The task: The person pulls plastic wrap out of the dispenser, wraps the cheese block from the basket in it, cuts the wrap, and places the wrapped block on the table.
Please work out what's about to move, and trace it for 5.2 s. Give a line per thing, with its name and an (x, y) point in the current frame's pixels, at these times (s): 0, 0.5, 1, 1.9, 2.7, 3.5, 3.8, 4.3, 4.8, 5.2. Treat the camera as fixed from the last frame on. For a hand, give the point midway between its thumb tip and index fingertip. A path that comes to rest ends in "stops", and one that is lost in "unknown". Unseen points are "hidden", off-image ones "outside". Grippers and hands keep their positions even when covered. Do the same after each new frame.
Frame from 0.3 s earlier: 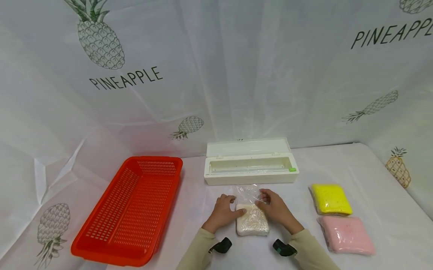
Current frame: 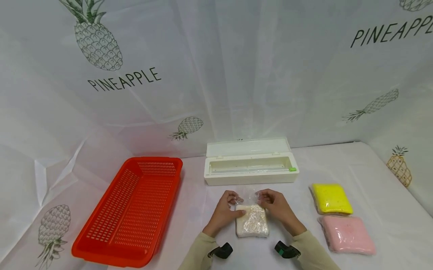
left hand: (243, 206) (245, 216) (251, 232) (251, 232) (251, 237) (251, 234) (249, 231) (248, 219) (246, 223) (252, 226)
right hand: (260, 202) (263, 214) (258, 230) (256, 231) (256, 233) (259, 230) (262, 227) (261, 208) (267, 224) (274, 227)

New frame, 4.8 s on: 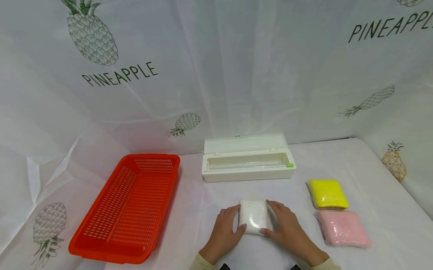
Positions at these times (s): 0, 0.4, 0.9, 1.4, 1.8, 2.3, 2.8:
white cheese block in plastic wrap: (254, 217) (257, 216) (275, 209) (283, 202) (287, 200) stops
left hand: (244, 219) (250, 222) (267, 214) (277, 209) (282, 206) (284, 204) (283, 202)
right hand: (265, 219) (272, 223) (290, 214) (300, 210) (304, 208) (304, 204) (304, 203)

